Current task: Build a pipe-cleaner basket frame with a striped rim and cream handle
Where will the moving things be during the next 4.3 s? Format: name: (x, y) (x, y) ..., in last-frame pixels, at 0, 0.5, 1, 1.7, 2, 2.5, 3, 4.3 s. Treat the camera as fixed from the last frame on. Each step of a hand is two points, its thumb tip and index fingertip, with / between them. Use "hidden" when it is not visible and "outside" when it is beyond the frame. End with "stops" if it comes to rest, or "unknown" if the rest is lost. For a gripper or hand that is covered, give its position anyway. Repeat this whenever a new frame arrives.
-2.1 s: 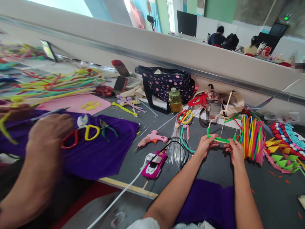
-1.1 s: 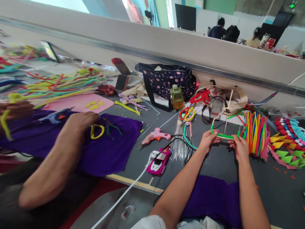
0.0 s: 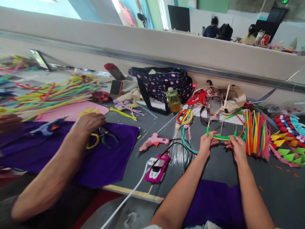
left hand: (214, 132)/(216, 132) (210, 129)/(211, 131) (215, 132)/(215, 133) (219, 137)/(218, 134) (212, 132)/(216, 132) (208, 130)/(216, 131) (208, 130)/(216, 132) (213, 132)/(217, 133)
right hand: (230, 137)/(229, 137) (232, 137)/(231, 137) (232, 138)/(231, 138) (246, 136)/(245, 135) (278, 143)/(278, 142) (270, 144)/(269, 143) (267, 145)/(270, 143) (239, 140)/(232, 136)

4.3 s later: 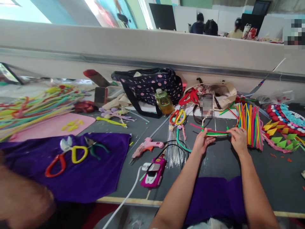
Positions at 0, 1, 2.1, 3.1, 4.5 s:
red pipe cleaner: (211, 130) (213, 132) (217, 132) (215, 131) (223, 130)
right hand: (233, 134)/(226, 131) (226, 133)/(225, 139) (232, 130)/(233, 131) (228, 132)/(230, 132) (234, 131)/(235, 132)

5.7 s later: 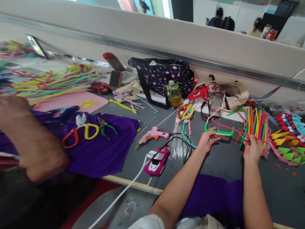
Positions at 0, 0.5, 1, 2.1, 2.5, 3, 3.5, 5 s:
green and cream pipe-cleaner basket frame: (219, 127) (220, 128) (219, 128) (216, 127) (215, 127) (216, 129) (221, 131) (220, 137)
red pipe cleaner: (236, 131) (232, 134) (234, 132) (229, 132) (230, 132) (231, 136) (229, 136) (224, 135)
left hand: (216, 134)/(216, 128) (217, 133)/(218, 128) (215, 130)/(215, 126) (208, 126)/(202, 127) (208, 126)/(202, 127) (211, 127)/(211, 127) (219, 130)/(220, 130) (223, 134)/(225, 132)
right hand: (251, 135)/(252, 137) (242, 134)/(243, 135) (249, 134)/(250, 136) (246, 135)/(247, 137) (242, 135)/(243, 136) (239, 134)/(241, 135) (236, 134)/(235, 134) (224, 136)/(221, 135)

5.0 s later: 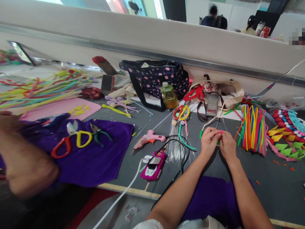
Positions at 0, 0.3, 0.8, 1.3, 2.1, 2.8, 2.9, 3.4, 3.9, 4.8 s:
red pipe cleaner: (221, 135) (220, 132) (220, 132) (219, 133) (220, 140) (225, 136) (225, 136) (224, 134) (226, 135) (219, 147)
left hand: (220, 134)/(222, 132) (220, 134)/(222, 132) (220, 133)/(222, 133) (219, 132)/(220, 134) (223, 136)/(224, 137) (228, 142)/(227, 139) (228, 142)/(228, 139) (225, 140)/(227, 139) (224, 139)/(226, 139) (207, 135)/(206, 138)
right hand: (221, 136)/(218, 135) (220, 136)/(217, 136) (221, 137)/(218, 136) (223, 136)/(221, 133) (224, 134)/(222, 133) (230, 133)/(228, 134) (230, 133)/(228, 133) (231, 133)/(228, 131) (227, 134)/(225, 134) (232, 134)/(232, 136)

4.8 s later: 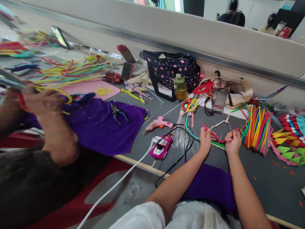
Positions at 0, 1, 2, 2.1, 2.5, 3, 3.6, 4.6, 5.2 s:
green and cream pipe-cleaner basket frame: (221, 134) (217, 133) (215, 131) (215, 131) (214, 127) (222, 123) (224, 125) (227, 122) (229, 125)
red pipe cleaner: (220, 141) (213, 135) (211, 134) (212, 135) (214, 135) (221, 128) (224, 131) (227, 128) (228, 129)
left hand: (211, 128)/(209, 131) (205, 126)/(204, 128) (204, 125)/(201, 129) (202, 125)/(200, 128) (198, 121)/(196, 125) (204, 117)/(204, 121) (211, 122)/(209, 123) (213, 123)/(211, 124) (215, 125)/(213, 124)
right hand: (235, 130)/(234, 132) (222, 140)/(222, 138) (218, 141)/(218, 137) (223, 138)/(223, 134) (227, 135)/(230, 133) (233, 131)/(233, 131) (235, 132)/(236, 130) (236, 132)/(237, 131) (242, 132)/(241, 135)

